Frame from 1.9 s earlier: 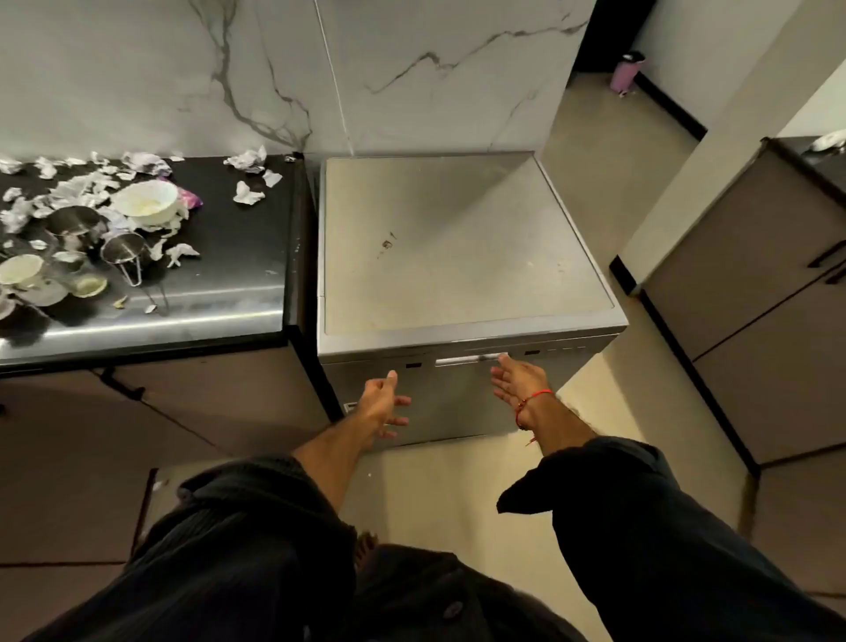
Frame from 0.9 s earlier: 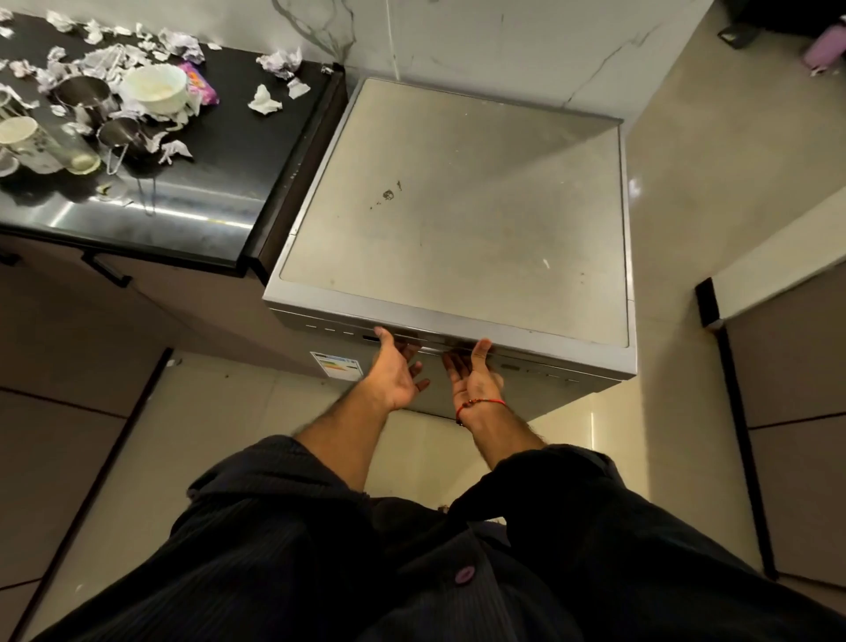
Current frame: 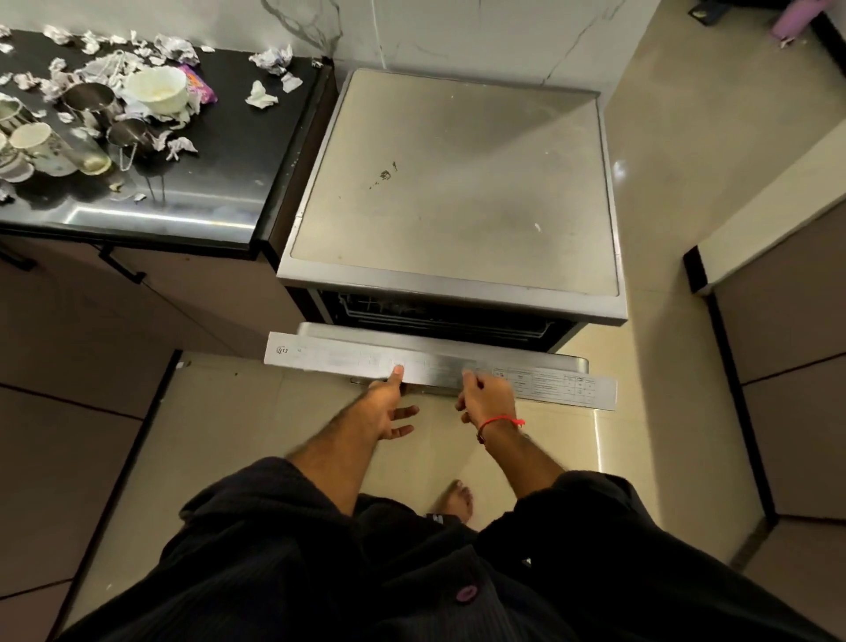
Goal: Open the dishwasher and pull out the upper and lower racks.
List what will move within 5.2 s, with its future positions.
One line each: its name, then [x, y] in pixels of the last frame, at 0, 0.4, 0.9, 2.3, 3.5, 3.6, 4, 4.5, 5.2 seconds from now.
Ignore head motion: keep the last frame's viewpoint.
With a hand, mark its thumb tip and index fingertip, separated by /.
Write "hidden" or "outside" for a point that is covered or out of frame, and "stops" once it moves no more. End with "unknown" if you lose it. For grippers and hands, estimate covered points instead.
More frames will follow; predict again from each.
silver dishwasher door: [440, 368] [434, 414] [430, 439] [422, 462] [410, 472] stops
upper wire dishwasher rack: [443, 315] [443, 315] [443, 315] [443, 315] [443, 315] [443, 315] [443, 315] [437, 317] [428, 375]
left hand: [402, 368]/[414, 388] [376, 432]/[378, 453] [372, 473]/[363, 431] [363, 610]/[366, 575] [382, 470]/[384, 432] [388, 453]/[390, 416] [417, 376]/[415, 342] [406, 355]/[403, 335] [375, 436]/[387, 424]
right hand: [465, 367]/[460, 391] [420, 448]/[432, 402] [437, 473]/[434, 451] [408, 625]/[409, 587] [427, 463]/[427, 438] [436, 447]/[438, 420] [470, 386]/[476, 353] [461, 356]/[471, 344] [452, 442]/[458, 442]

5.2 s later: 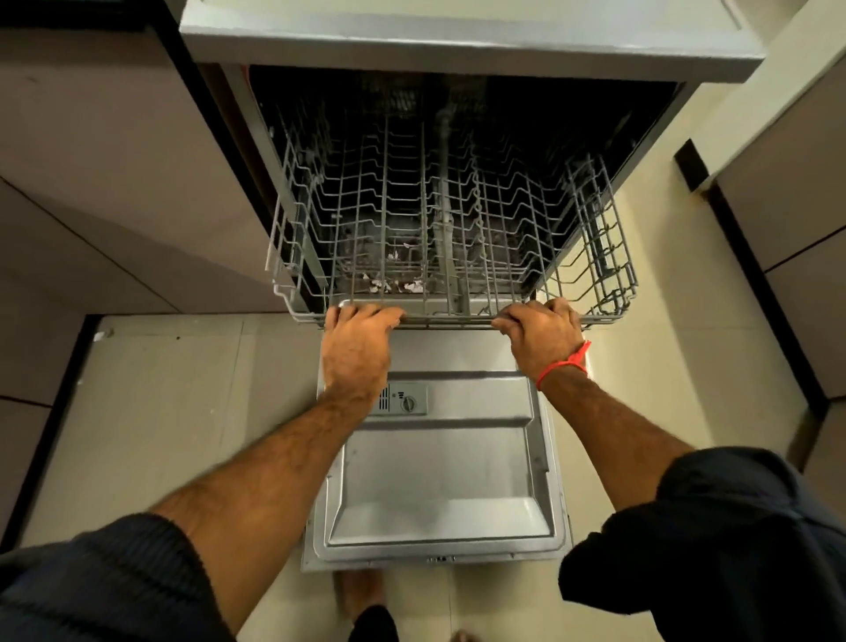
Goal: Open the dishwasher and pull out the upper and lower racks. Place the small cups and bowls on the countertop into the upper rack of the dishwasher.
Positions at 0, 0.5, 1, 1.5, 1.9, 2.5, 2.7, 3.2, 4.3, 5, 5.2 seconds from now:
upper wire dishwasher rack: [449, 232] [452, 303] [451, 295] [475, 283] stops
left hand: [384, 329]/[398, 312] [390, 485]/[398, 462] [365, 520]/[388, 448] outside/[260, 548] outside unknown
right hand: [499, 320]/[503, 325] [519, 475]/[527, 470] [524, 482]/[519, 466] [479, 586]/[448, 536] outside/[37, 463] unknown

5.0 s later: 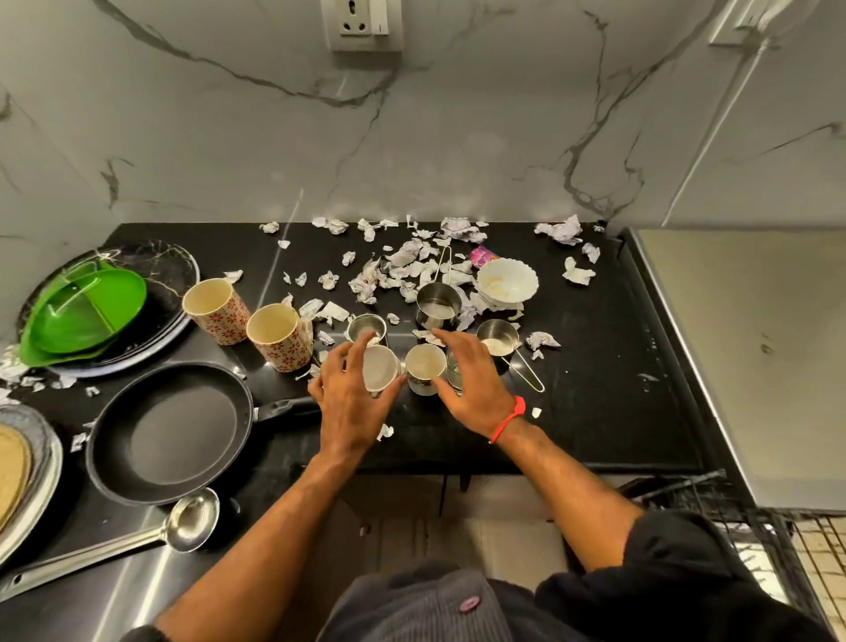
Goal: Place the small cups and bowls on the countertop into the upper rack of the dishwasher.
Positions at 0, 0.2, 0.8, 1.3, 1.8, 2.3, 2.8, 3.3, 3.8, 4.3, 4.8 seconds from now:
small white cup: [378, 369] [425, 363] [767, 569] outside outside outside outside outside stops
white patterned cup: [424, 367] [424, 367] [424, 367] [424, 367] [424, 367] [424, 367] [424, 367] [424, 367] [424, 367] [424, 367] [479, 358]
left hand: [405, 377]/[373, 331] [455, 371]/[426, 323] [760, 536]/[759, 536] outside outside/[839, 638] outside outside/[841, 639] [834, 575]/[843, 569] [604, 425]/[604, 407] [450, 383]/[426, 338] [494, 347]/[477, 319]
right hand: [433, 382]/[436, 330] [436, 402]/[455, 340] [764, 579]/[813, 570] outside outside outside outside outside [631, 433]/[632, 413] [512, 403]/[510, 387] [563, 410]/[561, 387]

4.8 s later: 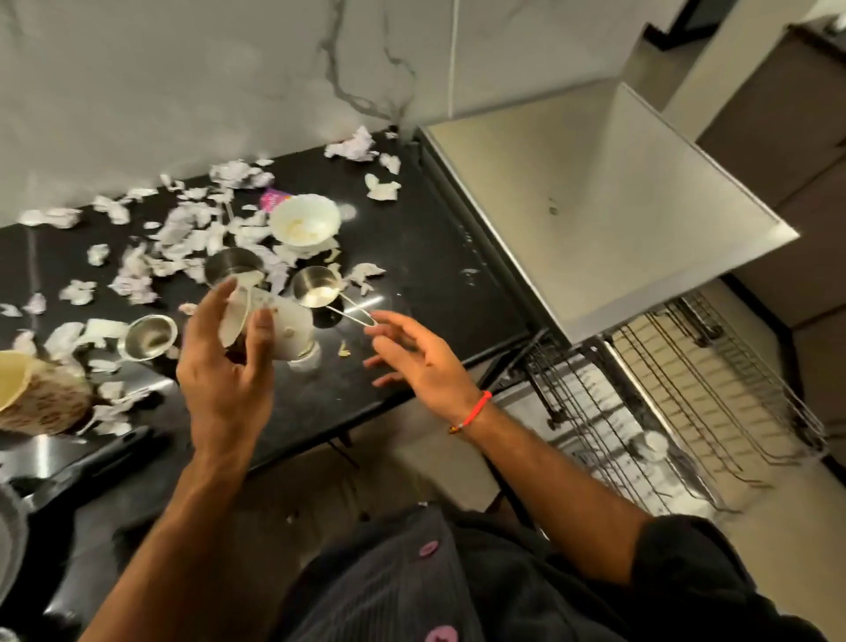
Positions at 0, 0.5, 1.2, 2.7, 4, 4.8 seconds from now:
white patterned cup: [271, 324] [570, 340] [638, 402] [630, 415] stops
small clear glass: [304, 353] [304, 353] [304, 353] [304, 353] [307, 334] [637, 387]
left hand: [275, 308]/[251, 281] [560, 320]/[563, 310] [650, 366]/[633, 361] [617, 365]/[616, 356] [301, 313]/[310, 315] [635, 356]/[634, 369]
right hand: [384, 340]/[376, 317] [599, 344]/[592, 335] [640, 414]/[653, 387] [644, 384]/[631, 368] [364, 361]/[364, 308] [645, 392]/[661, 363]

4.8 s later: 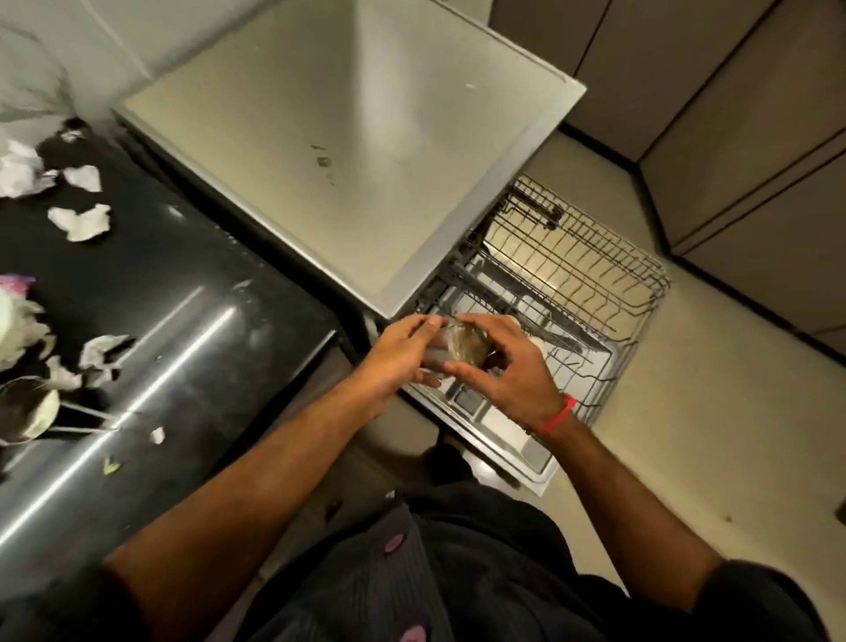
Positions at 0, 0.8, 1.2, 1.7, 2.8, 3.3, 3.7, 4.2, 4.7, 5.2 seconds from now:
small clear glass: [457, 345] [478, 311] [489, 306] [482, 312] [469, 310] stops
small steel measuring cup with wire handle: [26, 409] [26, 409] [26, 409] [26, 409] [26, 409] [38, 404] [50, 433] [347, 309] [564, 253] [555, 278]
left hand: [443, 315]/[452, 325] [475, 300]/[471, 302] [480, 297]/[477, 298] [479, 296]/[475, 296] [296, 309]/[303, 298] [14, 466]/outside outside [362, 327]/[352, 281] [569, 275]/[574, 231] [529, 290]/[520, 269]
right hand: [455, 360]/[466, 315] [494, 326]/[480, 298] [487, 321]/[488, 290] [481, 328]/[478, 298] [363, 275]/[354, 271] [79, 433]/[96, 416] [117, 413]/[108, 423] [443, 319]/[427, 311] [612, 284]/[608, 281] [593, 302]/[591, 295]

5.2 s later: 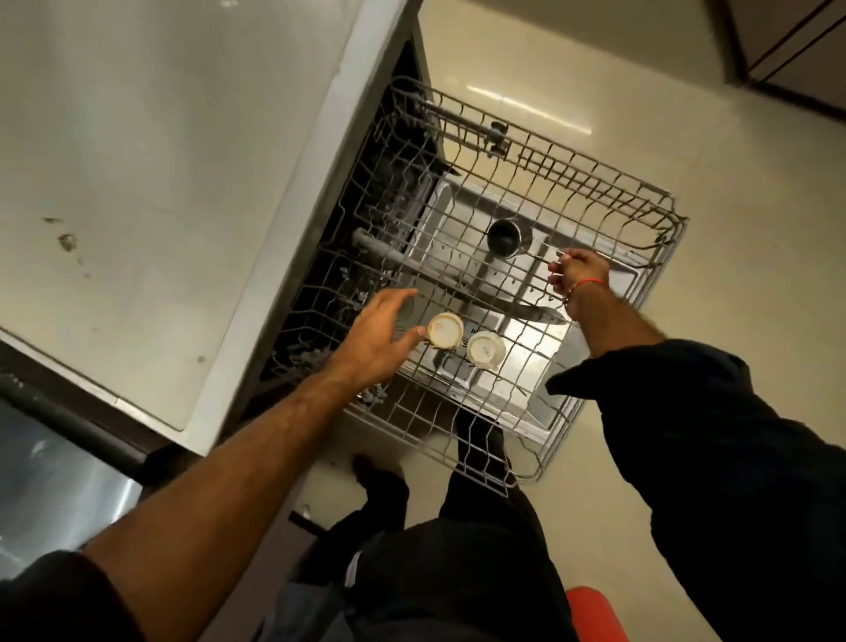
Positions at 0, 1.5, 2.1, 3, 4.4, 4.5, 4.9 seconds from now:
small clear glass: [404, 312] [404, 312] [404, 312] hidden [399, 301] [397, 301] [364, 282]
small steel tumbler: outside outside outside [240, 535] [430, 301] [429, 301] [410, 307]
left hand: [423, 329]/[414, 289] outside outside [198, 508]/[269, 523] [412, 306]/[389, 291] [410, 304]/[387, 292] [378, 298]/[356, 268]
right hand: [565, 266]/[562, 256] outside outside [227, 580]/[229, 500] [417, 323]/[443, 282] [415, 322]/[441, 282] [402, 327]/[415, 285]

